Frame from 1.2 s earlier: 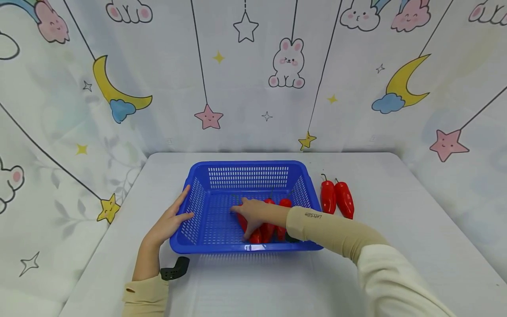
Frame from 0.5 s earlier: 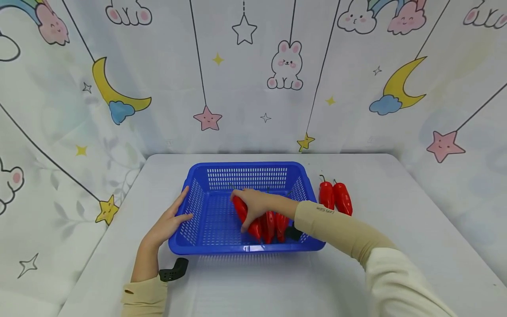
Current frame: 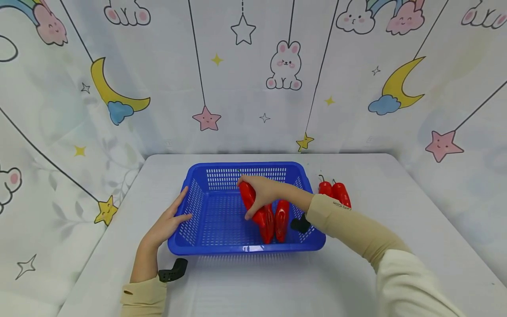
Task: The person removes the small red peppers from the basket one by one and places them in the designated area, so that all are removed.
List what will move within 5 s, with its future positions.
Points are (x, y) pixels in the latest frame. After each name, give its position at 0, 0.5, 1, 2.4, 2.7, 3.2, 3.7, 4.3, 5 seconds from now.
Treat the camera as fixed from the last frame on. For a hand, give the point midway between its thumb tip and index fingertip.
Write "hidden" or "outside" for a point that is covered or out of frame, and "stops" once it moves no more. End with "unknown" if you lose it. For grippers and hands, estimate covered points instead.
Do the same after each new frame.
red pepper: (253, 203) (266, 190) (284, 184) (334, 181) (341, 182) (354, 186) (360, 187) (361, 194) (360, 197)
right hand: (242, 201) (255, 187) (275, 180) (326, 174) (333, 175) (346, 179) (353, 181) (354, 188) (354, 192)

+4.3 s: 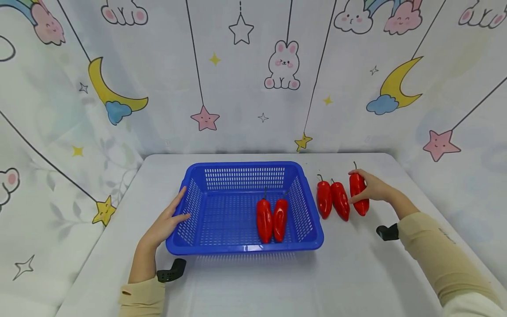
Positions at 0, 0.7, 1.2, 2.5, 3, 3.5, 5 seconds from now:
right hand: (352, 187) (352, 192) (350, 194) (354, 186) (356, 179) (345, 174) (291, 180)

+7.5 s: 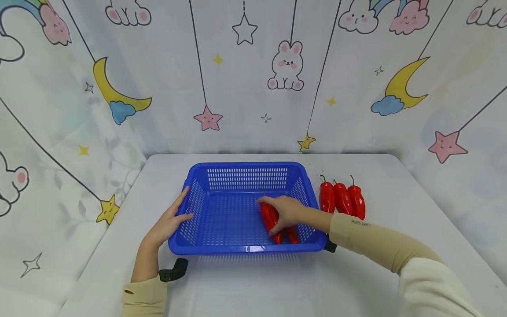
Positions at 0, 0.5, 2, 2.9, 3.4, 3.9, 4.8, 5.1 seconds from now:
red pepper: (270, 222) (277, 208) (313, 188) (348, 186) (362, 187) (374, 191) (372, 202) (369, 203)
right hand: (264, 218) (270, 202) (308, 182) (345, 179) (359, 180) (369, 185) (367, 198) (364, 198)

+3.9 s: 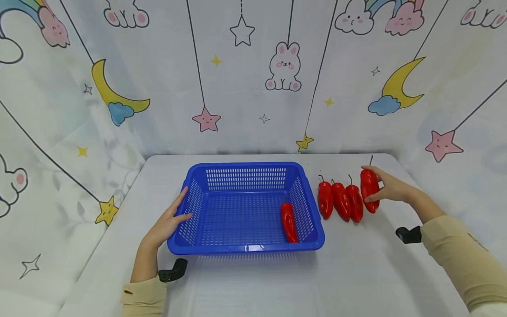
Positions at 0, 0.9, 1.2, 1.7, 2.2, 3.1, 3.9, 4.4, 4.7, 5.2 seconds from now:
red pepper: (370, 190) (369, 201) stops
right hand: (367, 184) (365, 197) (361, 197) (363, 197) (369, 179) (331, 170) (299, 174) (283, 187) (277, 195) (274, 209)

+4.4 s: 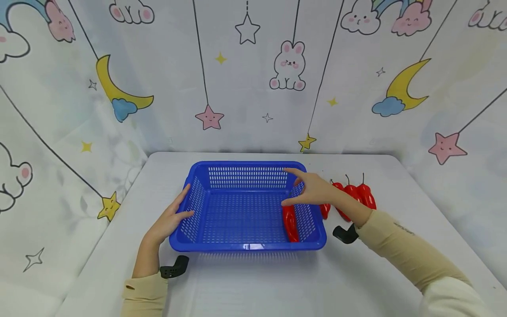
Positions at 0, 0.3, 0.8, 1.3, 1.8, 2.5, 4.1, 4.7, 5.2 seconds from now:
red pepper: (290, 222) (290, 222) (290, 222) (288, 224) (285, 224) (286, 213) (361, 181) (379, 186) (386, 191)
right hand: (286, 187) (279, 195) (276, 208) (275, 220) (274, 226) (275, 210) (356, 175) (375, 177) (381, 183)

